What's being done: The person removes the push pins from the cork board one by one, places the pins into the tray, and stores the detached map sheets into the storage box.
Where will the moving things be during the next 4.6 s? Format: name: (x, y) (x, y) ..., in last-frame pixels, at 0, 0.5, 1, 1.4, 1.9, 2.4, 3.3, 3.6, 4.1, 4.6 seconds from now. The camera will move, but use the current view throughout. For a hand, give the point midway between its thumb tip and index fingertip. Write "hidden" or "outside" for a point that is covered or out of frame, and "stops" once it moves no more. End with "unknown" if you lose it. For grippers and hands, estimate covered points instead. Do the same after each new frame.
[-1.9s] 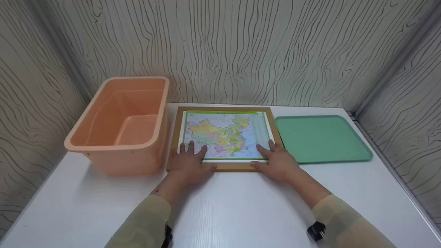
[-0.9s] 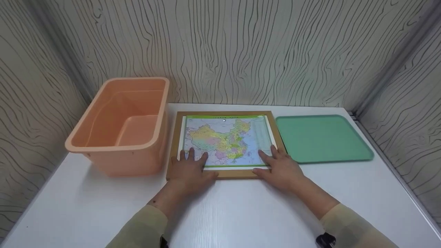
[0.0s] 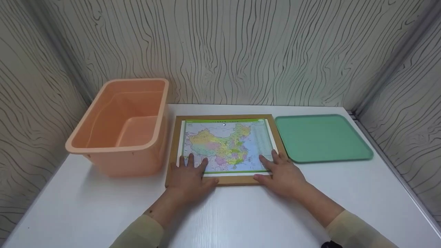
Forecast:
left hand: (217, 174) (217, 173) (217, 174) (216, 174) (216, 174) (216, 174) (216, 173) (219, 161) (231, 141) (227, 141)

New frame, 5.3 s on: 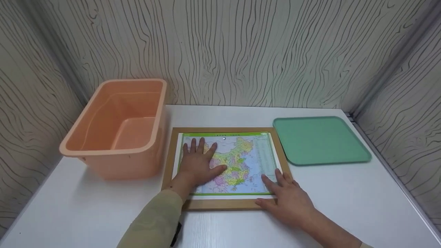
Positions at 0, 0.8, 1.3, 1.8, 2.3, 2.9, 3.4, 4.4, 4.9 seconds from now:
right hand: (264, 194) (260, 167) (251, 147) (241, 135) (235, 133) (230, 138) (230, 141) stops

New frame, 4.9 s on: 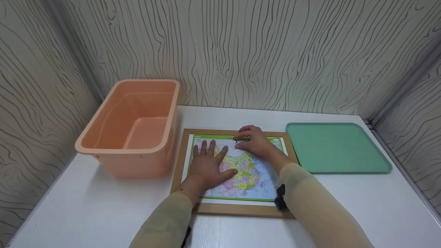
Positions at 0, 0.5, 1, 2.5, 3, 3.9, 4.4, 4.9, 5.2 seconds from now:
small silver push pin: (235, 141) (235, 141) (235, 141) (236, 142) (237, 141) (238, 139) (245, 136) (261, 132) (274, 130)
right hand: (240, 148) (240, 148) (240, 149) (241, 149) (242, 150) (243, 146) (250, 143) (266, 140) (280, 137)

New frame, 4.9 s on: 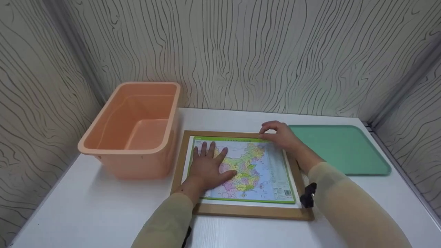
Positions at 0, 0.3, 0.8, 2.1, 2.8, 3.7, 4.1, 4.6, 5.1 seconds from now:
small silver push pin: (260, 134) (273, 132) (288, 132) (303, 143) (303, 146) stops
right hand: (265, 142) (279, 139) (295, 139) (309, 149) (308, 153) (307, 152) (307, 148) (305, 143) (299, 140)

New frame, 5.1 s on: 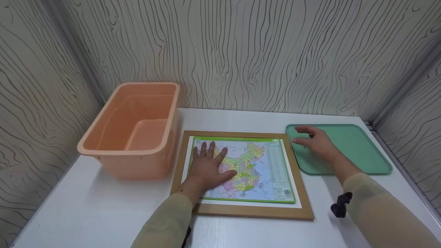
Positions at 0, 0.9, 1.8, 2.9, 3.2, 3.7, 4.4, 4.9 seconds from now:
right hand: (299, 140) (282, 142) (279, 146) (280, 142) (279, 144) (278, 149) (279, 154) (281, 155)

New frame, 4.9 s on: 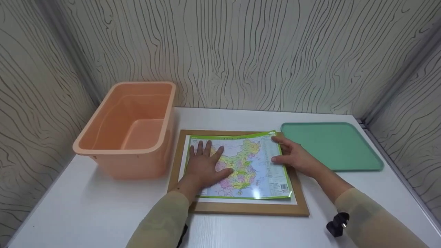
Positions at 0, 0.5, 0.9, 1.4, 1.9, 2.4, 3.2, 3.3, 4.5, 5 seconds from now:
green-bordered map sheet: (236, 167) (235, 166) (235, 167) (237, 165) (237, 163) (241, 158) (247, 138) stops
right hand: (276, 153) (277, 155) (277, 156) (278, 154) (281, 151) (285, 145) (296, 132) stops

